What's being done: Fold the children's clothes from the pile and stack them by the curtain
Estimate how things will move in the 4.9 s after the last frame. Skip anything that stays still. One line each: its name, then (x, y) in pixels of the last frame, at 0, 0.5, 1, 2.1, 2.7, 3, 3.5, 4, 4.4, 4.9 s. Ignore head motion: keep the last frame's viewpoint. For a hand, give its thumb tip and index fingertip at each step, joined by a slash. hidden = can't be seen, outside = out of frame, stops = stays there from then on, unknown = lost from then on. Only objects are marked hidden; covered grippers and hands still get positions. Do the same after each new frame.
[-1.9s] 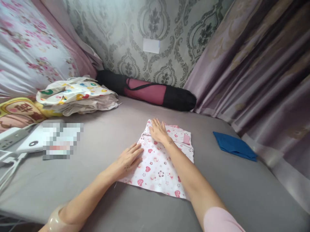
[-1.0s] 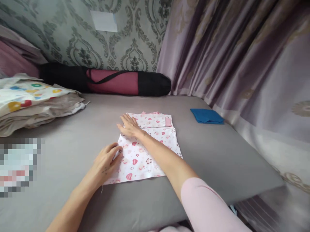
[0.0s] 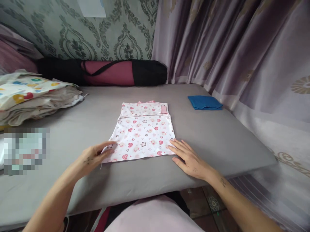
pink heart-print child's shirt: (143, 131) (143, 132) (143, 130) (143, 115) (145, 112) stops
left hand: (113, 150)/(115, 145) (104, 159)/(113, 148) (105, 152)/(111, 145) (116, 103)/(117, 106) (120, 102)/(121, 104) (121, 101)/(121, 107) (121, 121)/(118, 124) (119, 121)/(116, 124) (137, 111)/(140, 108) (140, 111)/(138, 105)
right hand: (175, 158)/(167, 147) (179, 154)/(171, 149) (179, 148)/(172, 145) (171, 105)/(171, 106) (167, 102)/(168, 104) (167, 103)/(169, 107) (169, 118)/(171, 123) (170, 121)/(172, 124) (146, 110)/(143, 106) (141, 111)/(140, 105)

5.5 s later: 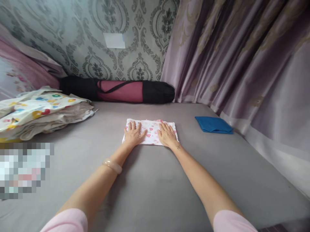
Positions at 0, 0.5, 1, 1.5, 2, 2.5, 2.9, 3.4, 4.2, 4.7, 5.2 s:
left hand: (146, 131)/(140, 123) (137, 132)/(131, 125) (135, 134)/(132, 126) (136, 136)/(134, 127) (136, 136)/(134, 127) (135, 135)/(134, 128) (131, 132)/(132, 127) (123, 126)/(126, 124) (121, 126)/(125, 124) (134, 135)/(135, 129) (138, 130)/(138, 126)
right hand: (158, 131)/(159, 124) (165, 130)/(167, 124) (172, 132)/(175, 126) (165, 130)/(167, 124) (152, 129)/(155, 123) (143, 128)/(145, 121) (139, 127)/(141, 121) (130, 126)/(134, 121) (123, 132)/(124, 125) (139, 128)/(142, 122) (152, 128)/(155, 121)

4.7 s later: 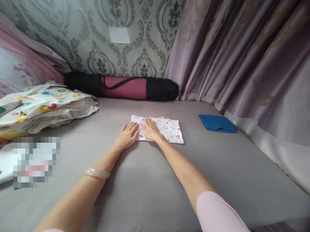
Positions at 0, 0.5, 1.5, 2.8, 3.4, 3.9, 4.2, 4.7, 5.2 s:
pink heart-print child's shirt: (156, 130) (156, 130) (156, 130) (157, 129) (160, 122) (158, 134) (156, 146) stops
left hand: (138, 131)/(139, 125) (143, 126)/(143, 122) (147, 122)/(143, 116) (140, 121)/(143, 119) (139, 113)/(138, 113) (135, 132)/(138, 132) (139, 125)/(139, 124) (147, 135)/(150, 136) (147, 138)/(143, 130)
right hand: (143, 124)/(146, 119) (156, 125)/(159, 118) (168, 123)/(172, 118) (176, 122)/(174, 119) (185, 116)/(184, 115) (184, 138)/(180, 136) (183, 131)/(180, 132) (154, 140)/(152, 132) (157, 141)/(163, 132)

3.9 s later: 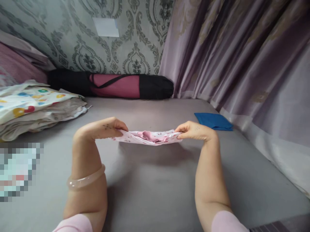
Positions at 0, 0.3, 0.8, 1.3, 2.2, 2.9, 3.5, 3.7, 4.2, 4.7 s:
pink heart-print child's shirt: (149, 137) (147, 150) stops
left hand: (123, 136)/(128, 136) (127, 128)/(129, 127) (139, 138)/(142, 138) (140, 140)/(136, 132) (144, 147)/(138, 134) (136, 144)/(138, 138) (117, 134)/(123, 129) (117, 134)/(122, 129) (114, 133)/(120, 128) (117, 133)/(123, 127)
right hand: (177, 140)/(174, 137) (175, 132)/(174, 134) (147, 142)/(145, 134) (150, 143)/(157, 133) (162, 141)/(165, 131) (146, 145)/(148, 135) (131, 148)/(135, 136) (129, 145)/(132, 139) (119, 145)/(124, 135) unknown

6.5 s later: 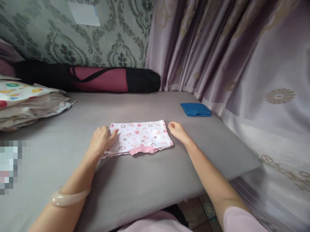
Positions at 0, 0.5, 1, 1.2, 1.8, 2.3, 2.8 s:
pink heart-print child's shirt: (139, 138) (136, 139) (139, 139) (144, 133) (188, 102) (200, 104) (198, 107)
left hand: (117, 130)/(111, 132) (118, 135)/(108, 142) (122, 132)/(116, 134) (128, 124)/(123, 123) (175, 98)/(173, 96) (186, 102)/(185, 100) (184, 110)/(184, 108)
right hand: (168, 125)/(166, 125) (163, 131)/(165, 136) (163, 133)/(163, 130) (167, 127)/(168, 124) (203, 102)/(204, 99) (219, 105)/(218, 100) (206, 109)/(206, 106)

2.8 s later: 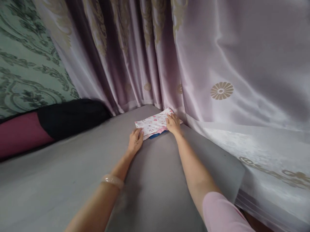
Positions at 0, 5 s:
pink heart-print child's shirt: (156, 124) (123, 145)

